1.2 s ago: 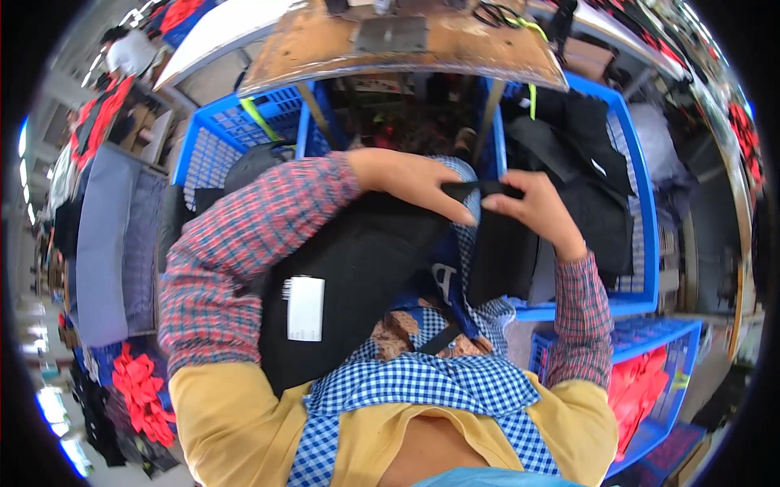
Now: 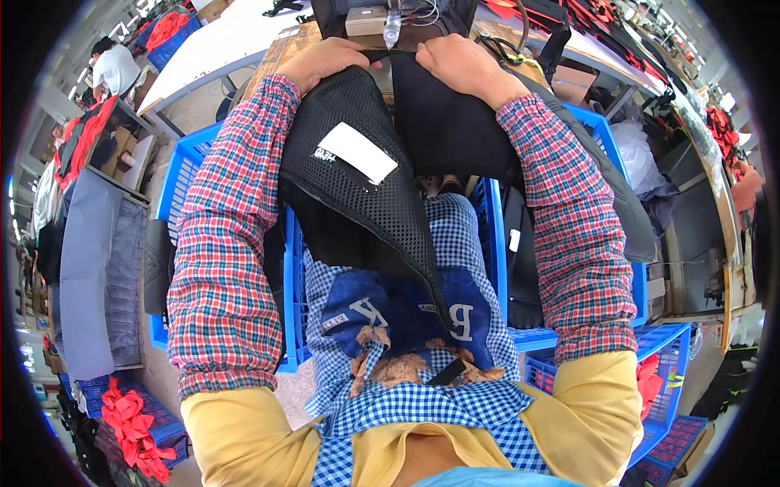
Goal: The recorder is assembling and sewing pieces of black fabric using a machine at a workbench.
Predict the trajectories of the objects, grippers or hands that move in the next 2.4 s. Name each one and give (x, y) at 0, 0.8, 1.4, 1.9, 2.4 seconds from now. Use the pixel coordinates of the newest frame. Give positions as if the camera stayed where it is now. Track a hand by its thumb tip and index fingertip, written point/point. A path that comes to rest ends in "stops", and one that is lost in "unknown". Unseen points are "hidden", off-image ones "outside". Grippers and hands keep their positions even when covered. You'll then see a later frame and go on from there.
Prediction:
black mesh fabric piece with white label: (356, 183) (384, 159) (373, 162) (366, 177) (469, 207)
black fabric piece with gray panel: (461, 128) (457, 112) (454, 115) (593, 141) hidden
left hand: (369, 65)/(375, 60) (366, 57)/(374, 56) (347, 66)/(365, 59) (373, 65)/(380, 63) (439, 109)/(426, 109)
right hand: (419, 49)/(434, 58) (419, 39)/(434, 48) (429, 38)/(439, 42) (620, 58)/(624, 63) (541, 157)/(521, 113)

